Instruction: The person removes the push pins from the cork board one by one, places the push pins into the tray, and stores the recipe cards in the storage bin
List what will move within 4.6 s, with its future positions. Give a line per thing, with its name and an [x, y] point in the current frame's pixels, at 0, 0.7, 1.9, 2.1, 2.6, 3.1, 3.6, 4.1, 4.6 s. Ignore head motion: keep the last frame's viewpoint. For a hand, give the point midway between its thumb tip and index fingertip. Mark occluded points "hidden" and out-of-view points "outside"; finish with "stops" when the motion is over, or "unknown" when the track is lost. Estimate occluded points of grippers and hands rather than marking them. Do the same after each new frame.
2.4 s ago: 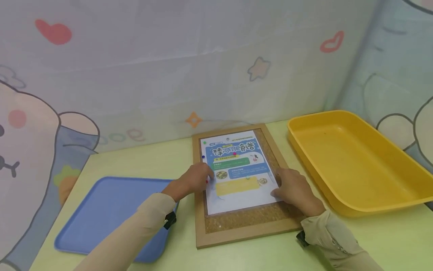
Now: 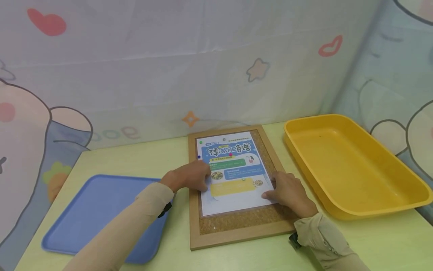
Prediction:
left hand: [203, 181] [202, 178] [151, 185] [144, 191] [132, 195] [130, 198] [130, 198] [170, 181] [209, 172]

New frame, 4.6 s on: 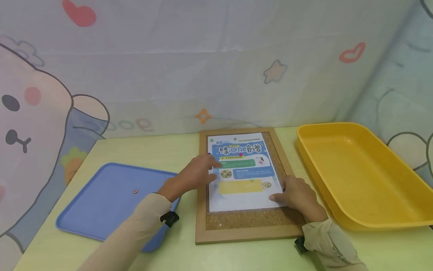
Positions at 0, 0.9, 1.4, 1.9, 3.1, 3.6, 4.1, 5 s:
left hand: [218, 170] [246, 174] [249, 177] [252, 179] [253, 177] [252, 177] [250, 179] [241, 180]

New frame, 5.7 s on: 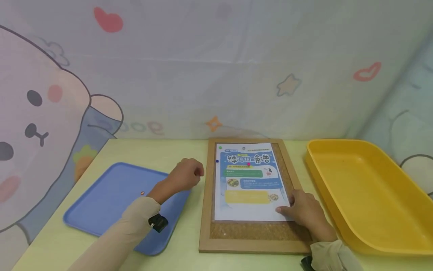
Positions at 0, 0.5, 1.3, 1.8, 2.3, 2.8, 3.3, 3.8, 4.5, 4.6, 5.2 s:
left hand: [199, 175] [162, 176] [141, 183] [141, 185] [143, 188] [144, 179] [175, 165] [200, 162] [214, 162] stops

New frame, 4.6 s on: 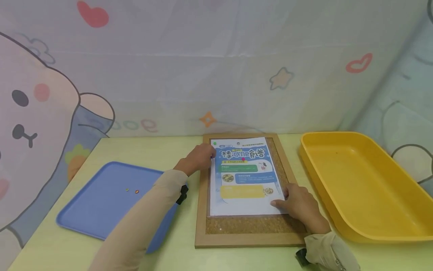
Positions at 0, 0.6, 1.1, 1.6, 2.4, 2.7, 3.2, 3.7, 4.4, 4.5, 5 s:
left hand: [209, 159] [213, 157] [213, 156] [213, 153] [216, 156] [217, 155] [214, 154] [212, 156] [186, 167] [179, 169] [154, 182]

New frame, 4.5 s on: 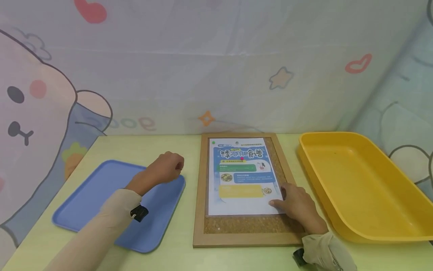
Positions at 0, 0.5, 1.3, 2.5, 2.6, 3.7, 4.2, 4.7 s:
left hand: [177, 169] [152, 182] [146, 189] [155, 183] [164, 180] [228, 160] [236, 158] [239, 159]

